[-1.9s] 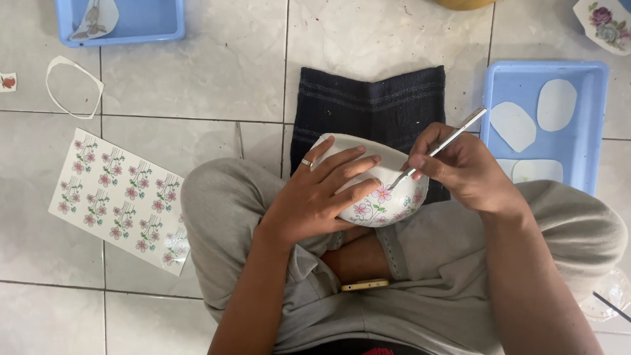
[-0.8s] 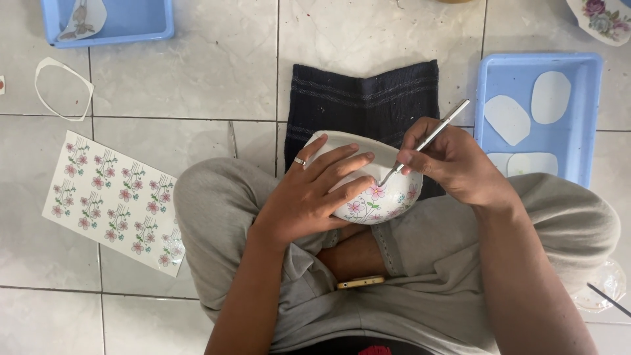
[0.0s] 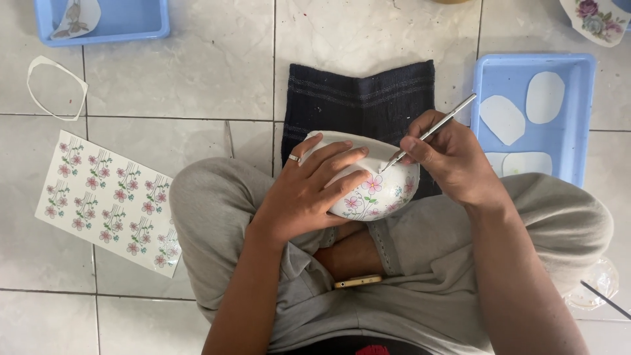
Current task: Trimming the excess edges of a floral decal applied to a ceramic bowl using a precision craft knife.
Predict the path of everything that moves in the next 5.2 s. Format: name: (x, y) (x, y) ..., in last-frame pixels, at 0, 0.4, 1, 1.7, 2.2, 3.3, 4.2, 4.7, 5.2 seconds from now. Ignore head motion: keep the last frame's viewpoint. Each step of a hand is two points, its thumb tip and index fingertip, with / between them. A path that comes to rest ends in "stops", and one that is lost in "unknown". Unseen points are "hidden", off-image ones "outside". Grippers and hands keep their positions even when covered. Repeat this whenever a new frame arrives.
silver craft knife: (428, 133) (435, 131) (427, 182) (420, 187) (412, 197) (412, 202) (436, 173) (458, 164) (426, 80)
left hand: (363, 206)/(365, 175) (366, 208)/(366, 169) (364, 205)/(364, 155) (367, 201)/(363, 148) (373, 196)/(367, 144) (376, 193)/(366, 142) (369, 197)/(370, 146) (353, 212)/(358, 156) (349, 208)/(342, 142)
right hand: (404, 139)/(401, 160) (411, 134)/(417, 140) (398, 164)/(404, 156) (391, 165)/(394, 166) (388, 170)/(393, 172) (391, 168)/(399, 178) (407, 151)/(409, 150) (436, 145)/(428, 150) (405, 76)/(405, 81)

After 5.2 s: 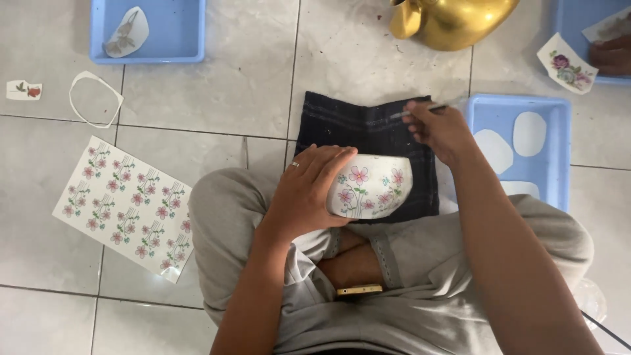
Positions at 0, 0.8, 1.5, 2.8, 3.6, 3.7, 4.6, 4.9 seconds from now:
white ceramic bowl with pink floral decal: (363, 184) (366, 184) (366, 187) (362, 179) (377, 175) (382, 171) stops
silver craft knife: (426, 109) (471, 225) (447, 205) (424, 201) (419, 207) (420, 203) (417, 210) (460, 200)
left hand: (356, 214)/(355, 152) (373, 199)/(373, 163) (356, 221)/(370, 181) (358, 210)/(367, 179) (382, 206)/(386, 161) (399, 196)/(390, 157) (400, 191)/(398, 152) (388, 201)/(392, 152)
right hand: (408, 105)/(408, 110) (453, 192)/(455, 194) (426, 194)/(428, 185) (402, 198)/(402, 189) (407, 184)/(410, 182) (407, 181)/(413, 177) (410, 182)/(415, 183) (437, 175)/(444, 168)

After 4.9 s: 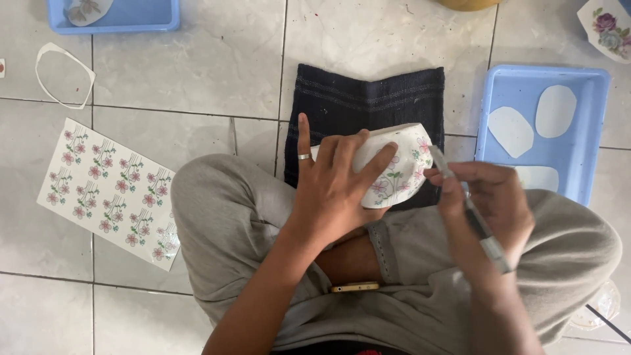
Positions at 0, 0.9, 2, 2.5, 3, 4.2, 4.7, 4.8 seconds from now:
white ceramic bowl with pink floral decal: (381, 166) (362, 172) (365, 163) (376, 154) (377, 153) (359, 164) stops
silver craft knife: (471, 210) (439, 163) (436, 175) (418, 190) (417, 194) (425, 175) stops
left hand: (387, 199)/(391, 147) (361, 204)/(365, 151) (369, 201)/(364, 137) (391, 186)/(373, 131) (397, 185)/(376, 131) (353, 200)/(361, 138) stops
right hand: (445, 179)/(454, 171) (407, 163)/(399, 158) (401, 167)/(404, 159) (398, 163)/(403, 165) (402, 167)/(406, 165) (393, 166)/(391, 156) stops

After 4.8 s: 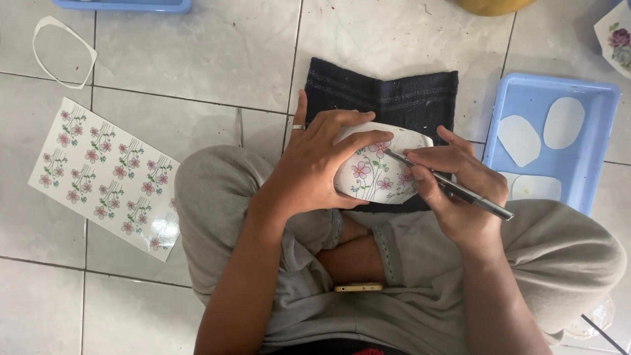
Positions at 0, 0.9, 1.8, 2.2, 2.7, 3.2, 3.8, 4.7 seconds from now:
white ceramic bowl with pink floral decal: (380, 163) (380, 156) (384, 149) (389, 148) (388, 146) (392, 146) (391, 148) (381, 160)
silver craft knife: (449, 184) (443, 186) (424, 192) (424, 195) (427, 198) (419, 202) (409, 210) (464, 174)
left hand: (369, 201)/(386, 135) (371, 198)/(385, 128) (389, 189)/(389, 121) (398, 179)/(395, 124) (403, 183)/(394, 120) (412, 177)/(397, 120) (398, 185)/(391, 121) (374, 204)/(387, 134)
right hand: (416, 169)/(415, 160) (414, 166)/(414, 161) (407, 163)/(410, 163) (412, 166)/(414, 167) (415, 168)/(418, 168) (415, 171)/(418, 171) (400, 176)/(403, 179) (426, 165)/(433, 159)

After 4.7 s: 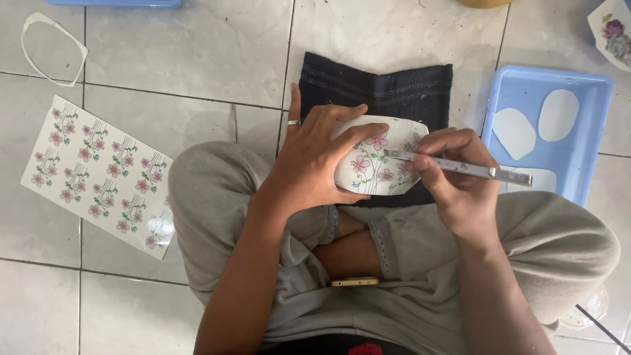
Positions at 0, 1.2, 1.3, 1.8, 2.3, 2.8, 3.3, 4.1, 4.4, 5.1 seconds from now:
silver craft knife: (458, 167) (452, 160) (452, 159) (455, 158) (457, 157) (461, 157) (462, 156) (469, 174) (465, 177) (462, 184)
left hand: (369, 198)/(381, 127) (370, 197)/(382, 133) (369, 198)/(381, 134) (369, 197)/(381, 131) (368, 199)/(381, 128) (368, 198)/(379, 128) (366, 200)/(377, 131) (374, 202)/(385, 154) stops
right hand: (420, 158)/(428, 152) (412, 155)/(419, 158) (412, 153)/(420, 158) (417, 150)/(423, 155) (419, 149)/(426, 154) (423, 149)/(430, 154) (428, 149)/(430, 153) (429, 170)/(436, 176) (419, 176)/(428, 177) (416, 179)/(427, 180)

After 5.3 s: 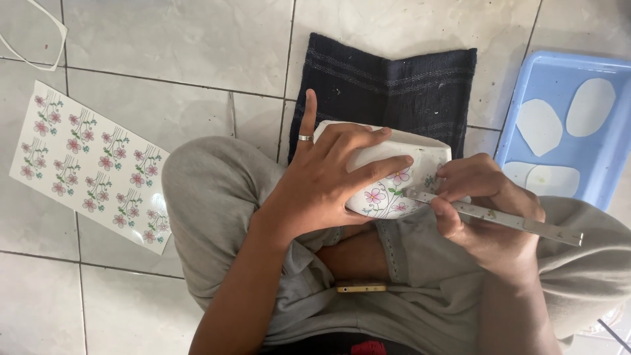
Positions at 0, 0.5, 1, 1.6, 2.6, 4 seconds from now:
silver craft knife: (491, 216) (497, 214) (490, 218) (505, 200) (503, 180) (504, 174)
right hand: (434, 201)/(448, 198) (439, 196)/(459, 195) (438, 199)/(458, 198) (462, 180)/(475, 186) (458, 170)/(464, 181) (457, 165)/(463, 176)

